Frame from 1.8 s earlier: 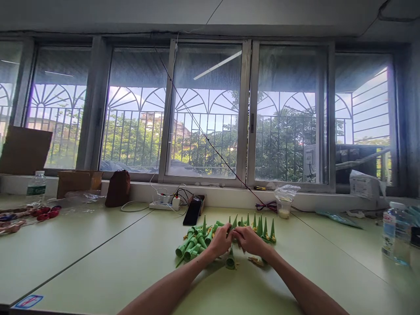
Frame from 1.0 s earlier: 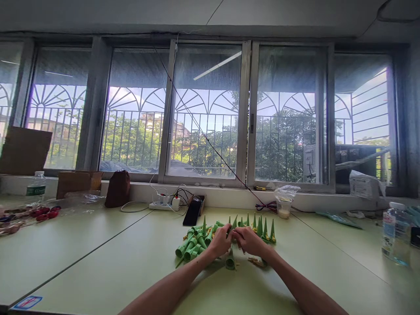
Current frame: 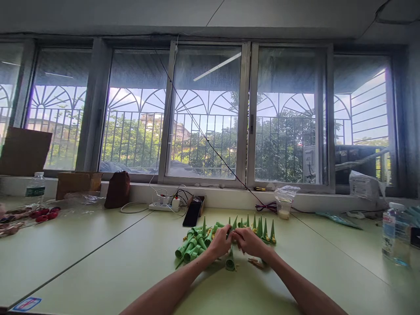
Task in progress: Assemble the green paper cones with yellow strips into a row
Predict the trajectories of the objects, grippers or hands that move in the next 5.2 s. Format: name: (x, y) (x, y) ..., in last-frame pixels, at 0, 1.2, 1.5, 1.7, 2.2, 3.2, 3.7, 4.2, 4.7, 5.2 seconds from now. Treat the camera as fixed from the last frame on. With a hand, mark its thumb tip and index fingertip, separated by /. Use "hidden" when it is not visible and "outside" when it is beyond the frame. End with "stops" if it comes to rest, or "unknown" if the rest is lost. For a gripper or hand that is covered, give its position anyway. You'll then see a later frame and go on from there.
right hand: (234, 234)/(235, 245) (234, 233)/(237, 244) (234, 234)/(237, 244) (234, 233)/(236, 244) (234, 234)/(236, 245) (234, 233)/(236, 244) (235, 229)/(237, 241) (234, 226)/(237, 234) stops

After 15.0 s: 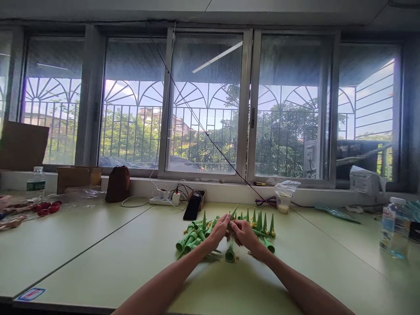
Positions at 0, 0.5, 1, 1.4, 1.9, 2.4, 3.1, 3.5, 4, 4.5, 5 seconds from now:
left hand: (232, 214)/(233, 222) (233, 215)/(231, 223) (232, 213)/(231, 223) (228, 222)/(227, 223) (227, 226)/(229, 223) (225, 220)/(228, 217) (227, 223)/(226, 226) (229, 220)/(228, 227) (229, 221)/(228, 228) (229, 221)/(228, 228) (227, 222)/(228, 225)
right hand: (229, 221)/(233, 234) (228, 222)/(234, 234) (231, 221)/(237, 233) (234, 219)/(238, 231) (234, 220)/(238, 233) (234, 220)/(238, 233) (233, 222)/(238, 234) (233, 231)/(236, 236) (243, 245)/(245, 245) (243, 233)/(244, 234) (247, 228)/(244, 230)

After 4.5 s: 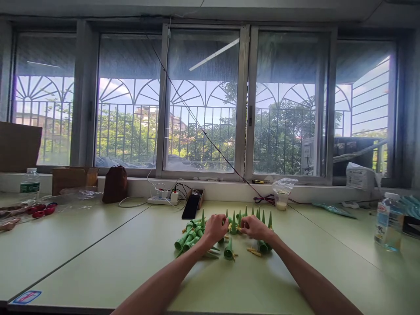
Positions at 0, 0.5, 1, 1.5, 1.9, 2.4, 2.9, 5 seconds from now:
right hand: (242, 231)/(243, 232) (246, 226)/(242, 228) (247, 221)/(246, 224) (247, 222)/(247, 226) (234, 223)/(239, 231) (219, 253)/(217, 250) (219, 254)/(216, 253) (216, 246)/(215, 250)

